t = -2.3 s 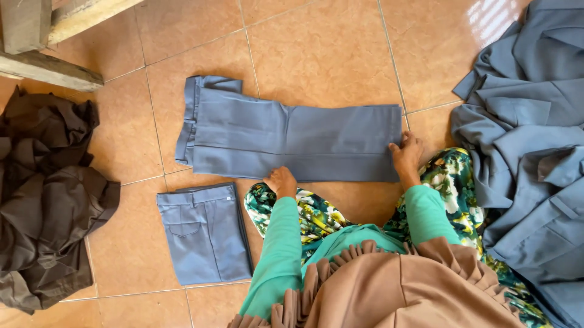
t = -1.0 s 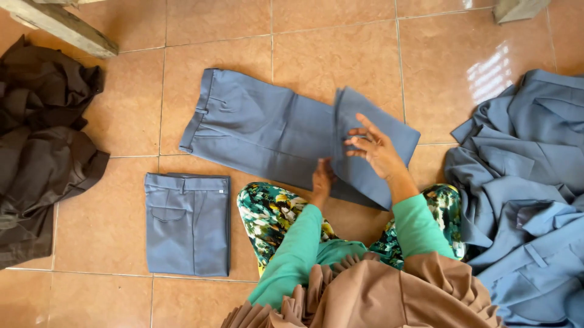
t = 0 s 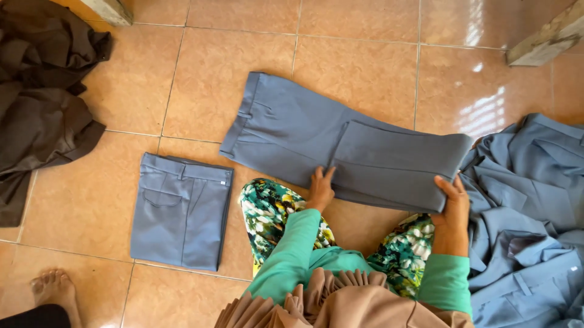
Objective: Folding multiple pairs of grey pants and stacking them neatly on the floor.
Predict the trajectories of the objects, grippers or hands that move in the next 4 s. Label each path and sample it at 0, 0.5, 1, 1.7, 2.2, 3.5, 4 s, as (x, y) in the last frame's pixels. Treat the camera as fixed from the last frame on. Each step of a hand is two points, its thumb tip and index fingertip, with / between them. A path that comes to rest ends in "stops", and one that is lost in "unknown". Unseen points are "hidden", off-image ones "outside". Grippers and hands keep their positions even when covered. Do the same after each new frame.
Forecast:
grey pants: (342, 150) (361, 155) (352, 153) (338, 156) (317, 143) (352, 173) (188, 184)
left hand: (329, 189)/(333, 168) (294, 154)/(310, 154) (296, 165)/(292, 162) (312, 174)/(309, 175) (350, 147)/(330, 133) (320, 209)/(323, 202) (158, 273)/(139, 257)
right hand: (438, 178)/(451, 164) (345, 162)/(353, 136) (359, 206)/(365, 187) (355, 208)/(366, 185) (347, 184)/(351, 198) (404, 156)/(405, 154) (216, 145)/(212, 123)

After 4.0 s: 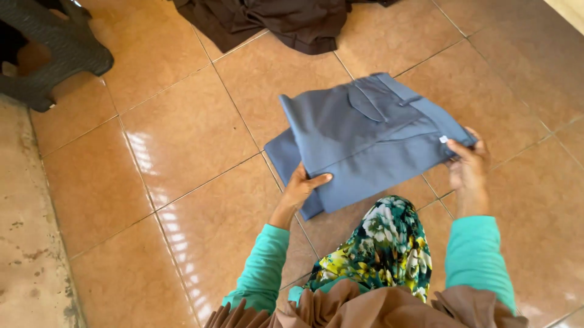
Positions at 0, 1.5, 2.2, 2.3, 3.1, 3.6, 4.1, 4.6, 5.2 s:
grey pants: (370, 141) (313, 158) stops
left hand: (330, 179)/(324, 156) (359, 169)/(356, 149) (461, 217)/(467, 199) (466, 226)/(475, 208) outside outside outside outside outside
right hand: (452, 144)/(465, 127) (372, 173)/(379, 155) (472, 241)/(495, 234) (481, 249)/(505, 244) outside outside outside outside outside

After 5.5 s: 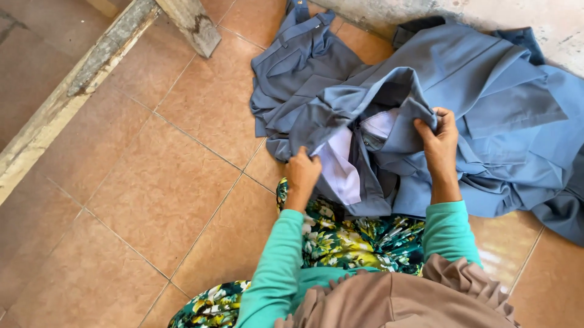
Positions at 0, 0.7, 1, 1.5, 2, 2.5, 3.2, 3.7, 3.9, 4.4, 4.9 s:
grey pants: (411, 114) (385, 115) (379, 112) (352, 141) (346, 137) (347, 146) (272, 189) (251, 211) (227, 245) (212, 243) (208, 247)
left hand: (314, 159)/(308, 155) (293, 216)/(256, 205) (259, 209)/(260, 203) (236, 243)/(228, 249) (225, 243)/(243, 234) (200, 240)/(202, 249) (167, 321)/outside (174, 317)/(188, 323) outside (175, 299)/(202, 291) (209, 274)/(215, 271)
right hand: (415, 123)/(428, 114) (285, 154)/(286, 144) (263, 149)/(256, 141) (237, 237)/(235, 232) (254, 253)/(244, 239) (256, 243)/(238, 237) (229, 268)/(213, 266) (233, 270)/(218, 272) (241, 268)/(224, 269) (248, 237)/(242, 237) (221, 219)/(213, 219)

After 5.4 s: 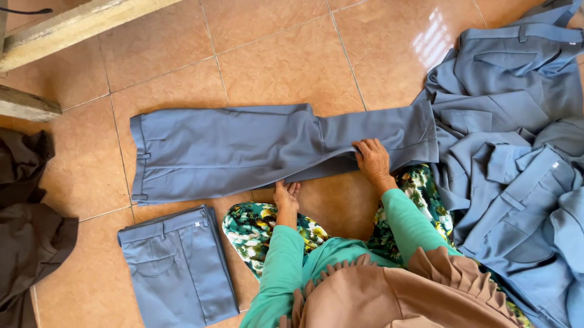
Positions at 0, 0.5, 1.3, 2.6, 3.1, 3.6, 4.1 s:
grey pants: (285, 149) (288, 151) (290, 145) (270, 149) (266, 151) (270, 147) (266, 145)
left hand: (281, 174)/(283, 179) (304, 178)/(302, 178) (306, 174)/(303, 171) (266, 157)/(270, 171) (266, 165)/(270, 177) (265, 168)/(266, 179) (261, 169)/(263, 180)
right hand: (354, 151)/(353, 145) (352, 172)/(351, 176) (366, 164)/(376, 169) (379, 146)/(377, 133) (371, 138)/(371, 136) (379, 106)/(378, 99) (360, 117)/(364, 99)

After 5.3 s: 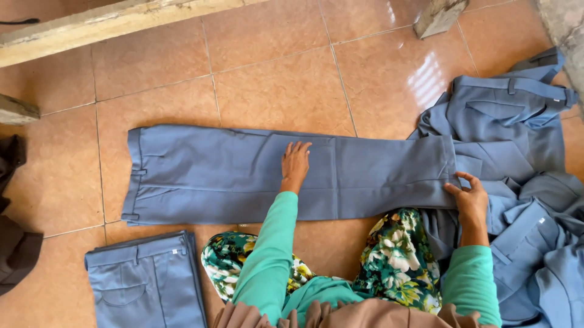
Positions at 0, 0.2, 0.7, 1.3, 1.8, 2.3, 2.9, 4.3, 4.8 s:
grey pants: (292, 178) (294, 175) (302, 167) (305, 170) (295, 175) (287, 178) (263, 194) (297, 204) (300, 200)
left hand: (307, 153)/(308, 145) (314, 144)/(311, 134) (316, 125)/(314, 123) (354, 187)/(352, 175) (262, 139)/(263, 135) (279, 147)/(275, 139) (266, 204)/(259, 197) (255, 219)/(250, 218) (269, 231)/(250, 226)
right hand: (447, 187)/(458, 175) (445, 182)/(460, 173) (451, 183)/(460, 173) (446, 168)/(450, 143) (414, 170)/(416, 148) (384, 173)/(388, 148) (354, 208)/(360, 196) (300, 240)/(303, 219) (323, 257)/(323, 227)

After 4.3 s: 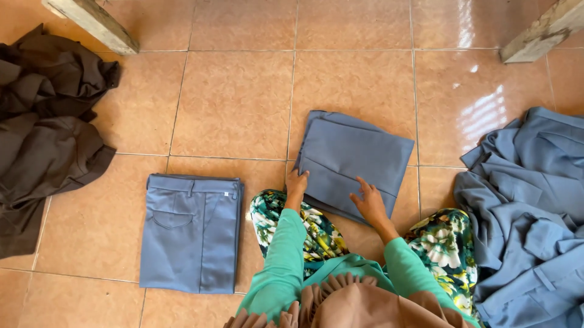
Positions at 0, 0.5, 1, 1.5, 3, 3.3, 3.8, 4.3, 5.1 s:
grey pants: (352, 166) (354, 165) (334, 168) (337, 151) (355, 151) (353, 152) (299, 166) (166, 243) (174, 245)
left hand: (307, 171)/(301, 170) (315, 186)/(297, 178) (304, 180)/(304, 179) (365, 156)/(358, 139) (350, 190)/(336, 191) (347, 188)/(333, 188) (265, 193)/(265, 180) (186, 287)/(173, 284) (159, 275)/(138, 279)
right hand: (349, 196)/(355, 179) (363, 220)/(371, 193) (366, 215)/(363, 189) (355, 203)/(351, 199) (403, 154)/(419, 152) (396, 159)/(407, 161) (349, 136)/(352, 129) (201, 193)/(209, 173) (216, 192)/(211, 177)

